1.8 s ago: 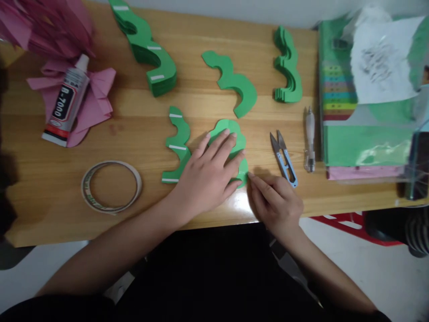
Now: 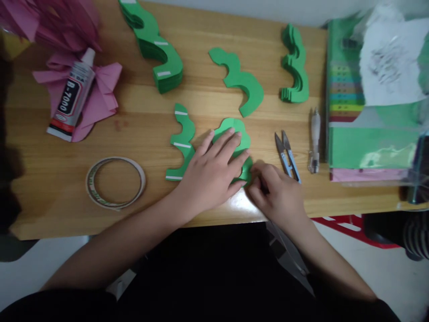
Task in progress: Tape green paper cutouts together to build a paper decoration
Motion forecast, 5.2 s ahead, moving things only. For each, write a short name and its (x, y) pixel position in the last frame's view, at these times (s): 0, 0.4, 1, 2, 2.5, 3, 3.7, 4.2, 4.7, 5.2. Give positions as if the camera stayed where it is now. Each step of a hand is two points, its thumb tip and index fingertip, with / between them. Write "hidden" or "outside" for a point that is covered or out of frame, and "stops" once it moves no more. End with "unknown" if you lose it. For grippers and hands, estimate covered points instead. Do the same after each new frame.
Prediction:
green folded wavy paper cutout: (238, 150) (238, 149) (236, 156) (265, 159) (274, 159) (262, 156) (266, 158) (260, 157) (263, 180) (268, 197)
green wavy paper stack with tape strips: (182, 143) (182, 143) (182, 143) (182, 143) (182, 143) (182, 143) (182, 143) (182, 143) (182, 143) (202, 159)
left hand: (242, 178)/(247, 153) (241, 179)/(248, 153) (207, 140)/(219, 127) (232, 165)/(249, 143) (233, 186)/(249, 162) (232, 184)/(246, 161) (249, 176)/(260, 149) (249, 173)/(258, 150) (167, 144)/(174, 144) (194, 200)/(193, 195)
right hand: (256, 178)/(251, 174) (257, 177)/(249, 163) (262, 178)/(251, 160) (280, 180)/(275, 165) (252, 244)/(247, 199) (239, 218)/(250, 176) (234, 223)/(261, 174) (231, 220)/(252, 173) (239, 223)/(250, 192) (271, 210)/(270, 211)

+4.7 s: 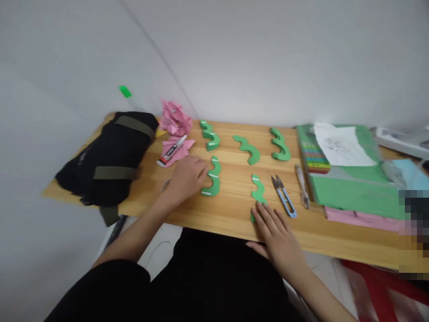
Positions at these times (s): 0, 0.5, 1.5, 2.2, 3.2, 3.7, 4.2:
green folded wavy paper cutout: (258, 193) (258, 196) (249, 193) stops
green wavy paper stack with tape strips: (214, 176) (222, 188) (230, 198) (229, 193) (229, 192) (229, 194) (234, 193)
left hand: (208, 169)/(210, 172) (215, 210)/(214, 206) (221, 186)/(224, 171) (212, 212)/(216, 209) (210, 215)/(215, 211) (217, 221)/(218, 213) (222, 211)/(228, 209)
right hand: (246, 236)/(252, 204) (267, 219)/(260, 207) (228, 178)/(224, 175) (221, 217)/(216, 216) (218, 216)/(219, 218) (268, 178)/(272, 181) (341, 132)/(339, 132)

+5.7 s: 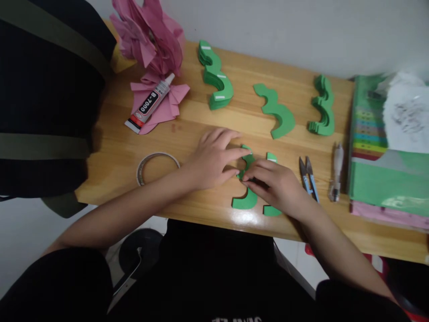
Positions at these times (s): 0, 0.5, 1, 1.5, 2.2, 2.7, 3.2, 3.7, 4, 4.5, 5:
left hand: (236, 169)/(248, 153) (235, 169)/(247, 153) (235, 169)/(248, 152) (234, 166)/(245, 151) (240, 171)/(243, 168) (239, 171)/(240, 166) stops
right hand: (245, 181)/(242, 183) (244, 178)/(241, 179) (246, 181)/(247, 184) outside (258, 154)/(254, 156) (246, 157)/(241, 154) (247, 157)/(245, 156) (245, 157)/(246, 157) (246, 158)/(247, 159) (245, 158)/(244, 156) (243, 153)/(243, 157)

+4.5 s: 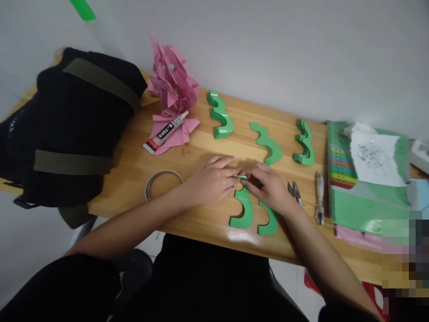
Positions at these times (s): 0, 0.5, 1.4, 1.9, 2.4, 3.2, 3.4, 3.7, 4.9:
green folded wavy paper cutout: (269, 220) (269, 220) (269, 220) (281, 225) (269, 212) (267, 256) (261, 248) (266, 229) (245, 198)
green wavy paper stack with tape strips: (243, 198) (244, 195) (238, 191) (246, 208) (237, 190) stops
left hand: (237, 187)/(239, 184) (235, 186)/(239, 185) (233, 194)/(239, 188) (254, 221)/(252, 211) (176, 209)/(191, 202) (258, 280)/(258, 267) (250, 269)/(256, 270) (241, 248)/(244, 243) (231, 223)/(231, 218)
right hand: (242, 180)/(241, 179) (241, 176)/(240, 180) (418, 156)/(409, 153) (279, 237)/(272, 227) (261, 246)/(267, 218) (279, 284)/(293, 299) (278, 255)/(267, 239) (264, 242)/(265, 238) (245, 216)/(248, 210)

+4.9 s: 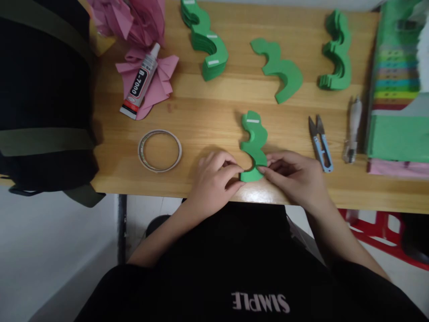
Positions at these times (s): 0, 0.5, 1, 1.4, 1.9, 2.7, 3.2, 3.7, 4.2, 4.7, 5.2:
left hand: (242, 179)/(241, 174) (241, 179)/(242, 173) (241, 178)/(242, 174) (238, 181)/(240, 171) (238, 187)/(241, 182) (239, 181)/(238, 182) (239, 179)/(237, 181) (247, 188)/(239, 181) (244, 200)/(252, 170) (243, 205)/(252, 170) (243, 207)/(250, 169)
right hand: (257, 168)/(260, 162) (257, 167)/(260, 164) (256, 167)/(260, 165) (257, 166)/(260, 165) (257, 167)/(260, 165) (254, 146)/(256, 150) (255, 145)/(257, 152) (255, 144)/(256, 152) (254, 144)/(255, 153) (251, 126)/(251, 132) (251, 125)/(253, 131)

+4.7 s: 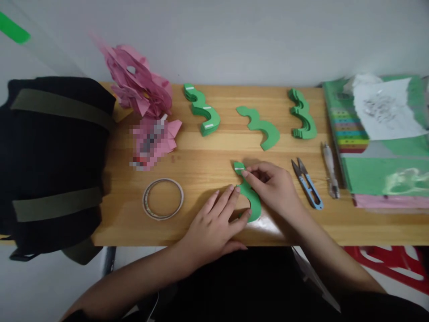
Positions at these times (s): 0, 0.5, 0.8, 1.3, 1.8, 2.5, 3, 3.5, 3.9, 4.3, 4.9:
left hand: (246, 249)/(250, 211) (246, 251)/(248, 210) (247, 251)/(248, 210) (247, 252)/(249, 211) (248, 250)/(249, 210) (245, 242)/(248, 212) (243, 199)/(239, 169) (245, 199)/(236, 168) (244, 199)/(236, 168) (243, 198)/(238, 167) (243, 199)/(233, 164)
right hand: (244, 173)/(244, 176) (244, 170)/(247, 173) (243, 171)/(247, 174) (243, 171)/(247, 174) (243, 171)/(247, 173) (242, 170)/(243, 169) (247, 187)/(248, 168) (241, 190)/(240, 169) stops

